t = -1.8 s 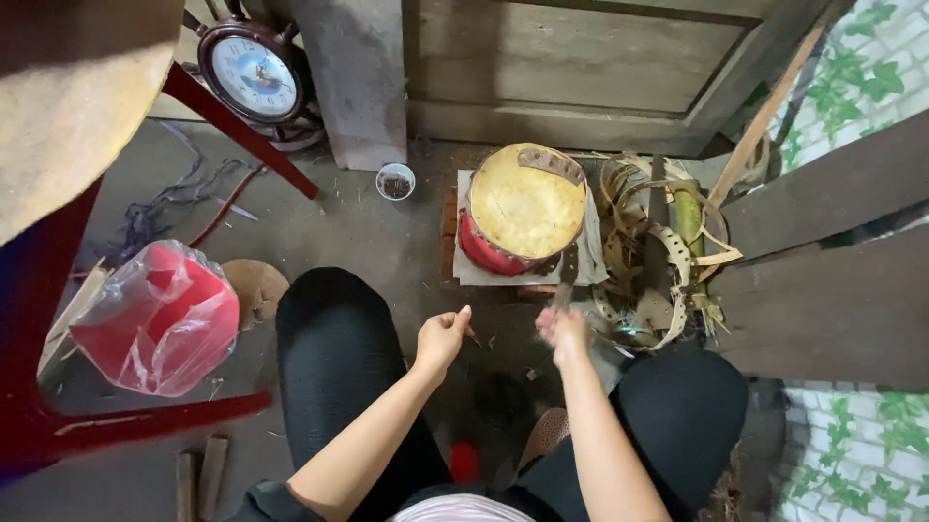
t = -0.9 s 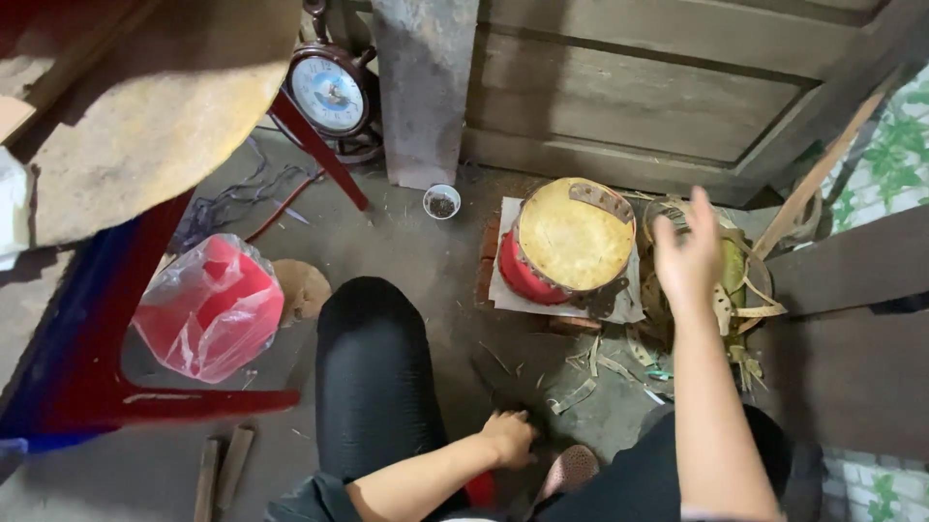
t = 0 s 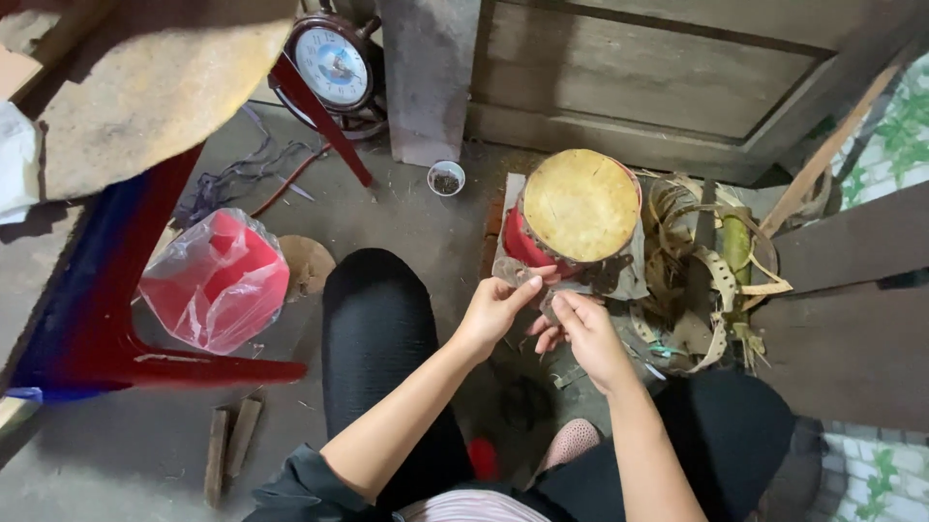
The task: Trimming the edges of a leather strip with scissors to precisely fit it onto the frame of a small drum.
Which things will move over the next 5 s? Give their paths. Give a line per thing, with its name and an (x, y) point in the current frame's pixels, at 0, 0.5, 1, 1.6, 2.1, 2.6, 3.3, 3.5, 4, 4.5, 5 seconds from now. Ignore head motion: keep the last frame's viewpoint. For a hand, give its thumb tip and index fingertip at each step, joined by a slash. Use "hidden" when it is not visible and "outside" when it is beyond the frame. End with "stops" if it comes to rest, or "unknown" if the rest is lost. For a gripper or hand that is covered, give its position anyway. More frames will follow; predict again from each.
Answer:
curved perforated leather strip: (528, 283) (540, 301) (472, 283) (466, 284) (475, 282) (474, 277) (476, 277) (480, 277) (477, 270) (480, 275) (492, 281)
large blue-handled scissors: (520, 394) (520, 394) (520, 388) (521, 391) (505, 378) (501, 379) (515, 388) (509, 383) (531, 385) (519, 387) (532, 371)
left hand: (558, 269)/(555, 293) (544, 282)/(547, 311) (487, 291)/(479, 270) (482, 290)/(473, 269) (484, 290)/(475, 264) (489, 287)/(478, 260) (488, 281)/(479, 260) (486, 283)/(484, 261) (485, 280)/(483, 257) (491, 287)/(489, 263) (512, 289)/(511, 285)
right hand: (557, 297)/(541, 308) (573, 301)/(558, 304) (518, 394)/(533, 389) (533, 396)/(546, 376) (507, 391)/(525, 378) (481, 382)/(502, 391) (503, 361)/(499, 390) (506, 387)/(501, 396) (511, 385)/(510, 416) (506, 398)/(504, 411) (526, 386)/(508, 366)

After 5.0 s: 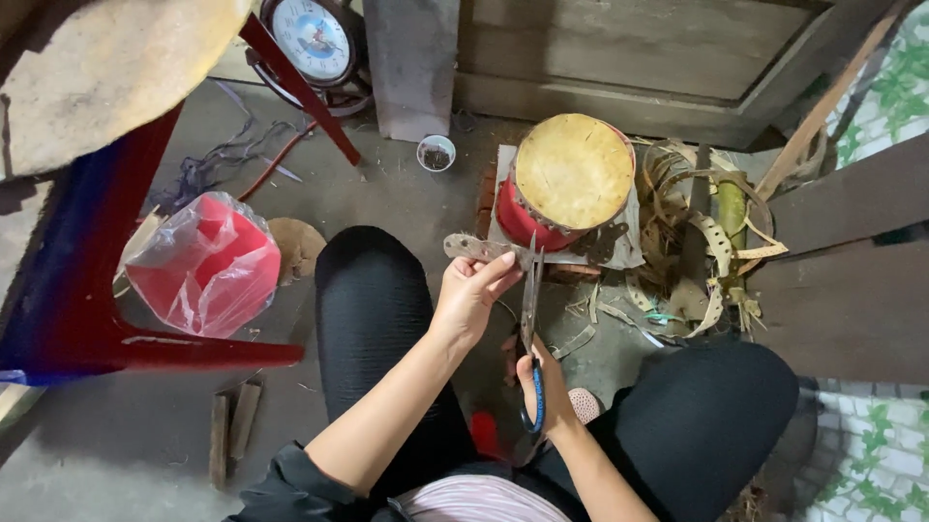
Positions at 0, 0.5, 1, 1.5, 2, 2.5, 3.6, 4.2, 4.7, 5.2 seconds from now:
curved perforated leather strip: (483, 251) (498, 260) (502, 261) (501, 260) (502, 260) (504, 258) (508, 255) (512, 260) (511, 251) (528, 270)
large blue-handled scissors: (528, 341) (539, 333) (550, 334) (554, 334) (556, 337) (558, 339) (562, 337) (573, 331) (592, 317) (632, 291)
left hand: (504, 259)/(504, 255) (519, 266)/(523, 268) (525, 269)/(520, 278) (526, 272)/(524, 275) (528, 274)/(527, 277) (529, 274)/(529, 279) (530, 273)/(527, 273) (532, 282)/(532, 274) (520, 264)/(528, 273) (494, 235)/(495, 242)
right hand: (522, 356)/(504, 338) (537, 348)/(511, 343) (543, 349)/(522, 350) (548, 355)/(532, 357) (553, 355)/(536, 371) (554, 353)/(542, 376) (561, 353)/(546, 376) (578, 350)/(558, 373) (579, 334)/(567, 353) (561, 301)/(589, 306)

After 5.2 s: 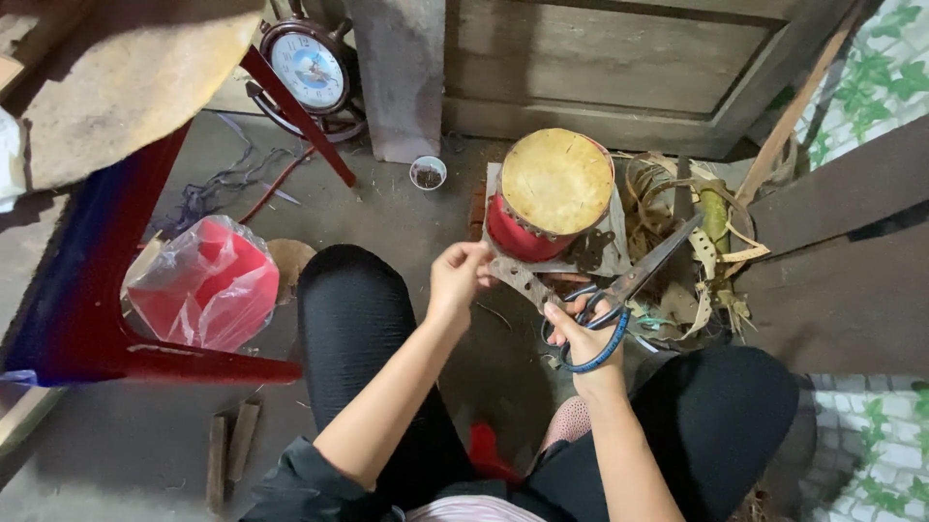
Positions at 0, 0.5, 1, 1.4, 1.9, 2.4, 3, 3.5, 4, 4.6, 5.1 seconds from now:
curved perforated leather strip: (518, 278) (528, 280) (503, 252) (519, 269) (526, 286) (521, 296) (523, 290) (535, 290) (496, 260) (494, 267) (503, 276)
large blue-handled scissors: (617, 294) (617, 294) (539, 350) (609, 294) (608, 296) (600, 305) (610, 305) (615, 303) (566, 330) (533, 351) (542, 361)
left hand: (484, 246)/(486, 253) (538, 287)/(535, 297) (503, 255)/(499, 254) (518, 270)/(514, 272) (542, 309)/(538, 254) (530, 286)/(525, 295) (517, 301)/(513, 292) (521, 298)/(519, 282) (509, 286)/(512, 290) (514, 293)/(516, 295) (523, 303)/(522, 304)
right hand: (550, 306)/(577, 310) (552, 306)/(573, 310) (534, 350)/(518, 386) (549, 310)/(567, 319) (552, 318)/(572, 317) (536, 336)/(564, 329) (550, 324)/(575, 327) (548, 326)/(576, 325) (530, 361)/(541, 364) (541, 367)/(507, 372) (540, 376)/(526, 351)

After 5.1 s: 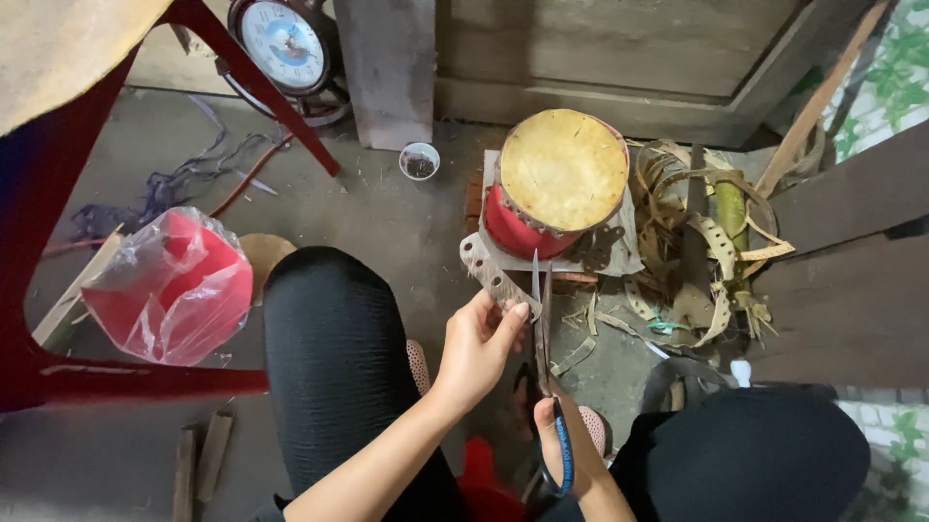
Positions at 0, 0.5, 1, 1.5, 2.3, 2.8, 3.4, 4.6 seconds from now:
curved perforated leather strip: (498, 280) (491, 280) (498, 282) (496, 284) (535, 339) (517, 346) (521, 357) (538, 371)
large blue-handled scissors: (544, 377) (543, 379) (549, 386) (581, 370) (604, 349) (550, 383) (540, 397) (549, 384)
left hand: (522, 312)/(520, 313) (515, 315)/(513, 318) (515, 321)/(513, 320) (505, 327)/(502, 326) (530, 375)/(537, 347) (504, 305)/(505, 316) (519, 324)/(516, 329) (534, 344)/(534, 348)
right hand: (542, 397)/(526, 364) (541, 398)/(511, 387) (554, 400)/(526, 410) (604, 388)/(555, 411) (557, 381)/(554, 383) (555, 401)/(525, 410) (558, 421)/(500, 410) (553, 411)/(527, 372)

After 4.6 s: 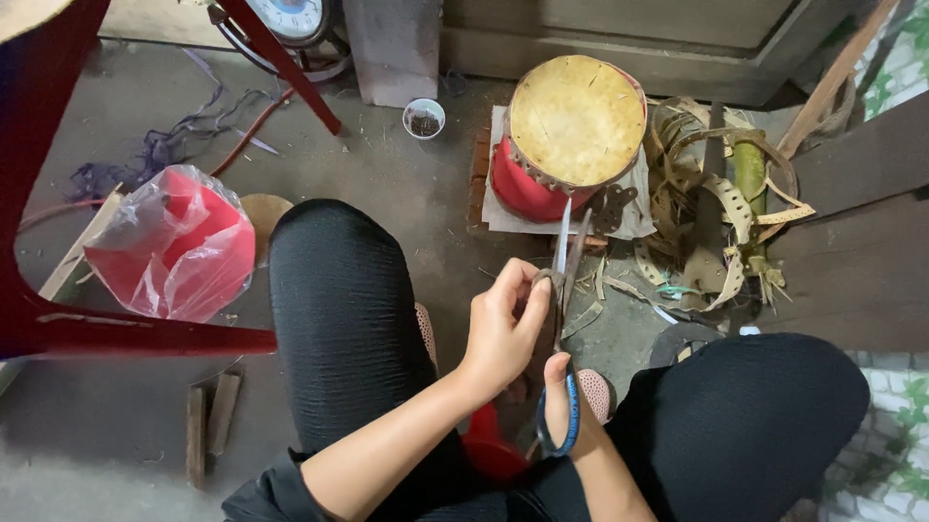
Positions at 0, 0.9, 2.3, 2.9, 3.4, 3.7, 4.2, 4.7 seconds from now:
curved perforated leather strip: (547, 316) (538, 315) (512, 322) (535, 280) (524, 287) (533, 299) (530, 275) (499, 238)
large blue-handled scissors: (557, 334) (554, 347) (566, 357) (584, 347) (631, 306) (628, 306) (637, 304) (540, 334)
left hand: (544, 288)/(544, 292) (533, 276)/(532, 279) (533, 291)/(526, 294) (532, 280)/(526, 282) (522, 277)/(512, 251) (525, 285)/(521, 272) (535, 292)/(525, 280) (498, 247)/(495, 241)
right hand: (561, 359)/(536, 324) (556, 362)/(519, 369) (575, 384)/(545, 391) (598, 371)/(558, 386) (556, 329)/(577, 334) (550, 329)/(576, 333) (567, 318)/(588, 327) (511, 330)/(518, 335)

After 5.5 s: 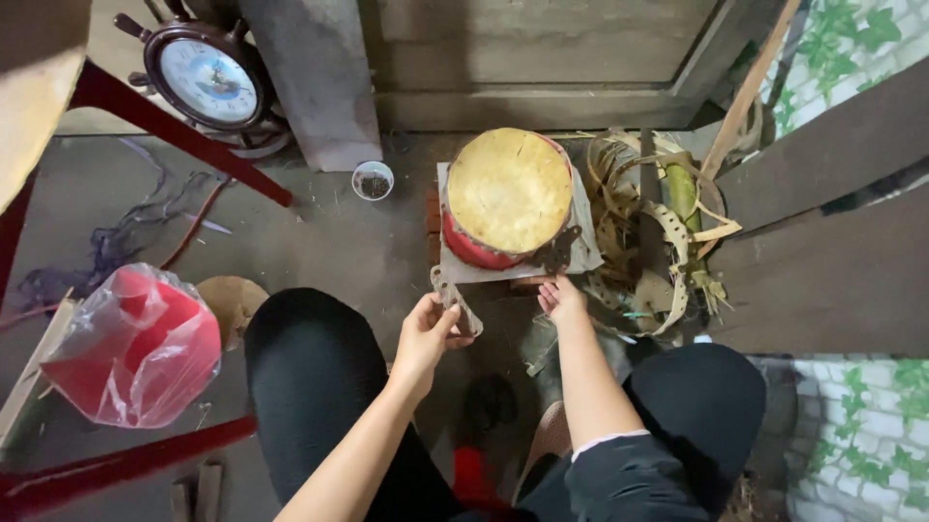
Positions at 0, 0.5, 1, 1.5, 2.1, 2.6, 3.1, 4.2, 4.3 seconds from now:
curved perforated leather strip: (454, 302) (460, 291) (472, 289) (472, 291) (438, 293) (418, 285) (393, 287) (471, 279) (472, 281)
large blue-handled scissors: (491, 394) (491, 394) (491, 394) (491, 394) (491, 394) (483, 391) (489, 395) (417, 500) (407, 519)
dark perforated leather strip: (563, 249) (582, 259) (456, 304) (440, 322) (573, 253) (556, 254) stops
left hand: (456, 304)/(455, 305) (454, 292)/(460, 291) (469, 287)/(477, 282) (462, 294)/(477, 283) (428, 297)/(435, 297) (405, 290)/(411, 290) (376, 298)/(378, 296) (468, 306)/(462, 276) (469, 309)/(464, 276)
right hand: (558, 270)/(555, 281) (585, 276)/(600, 276) (512, 331)/(513, 318) (507, 328)/(508, 318) (584, 269)/(590, 261) (481, 408)/(495, 381) (494, 403)/(515, 386) (536, 434)/(494, 397) (537, 435)/(490, 392)

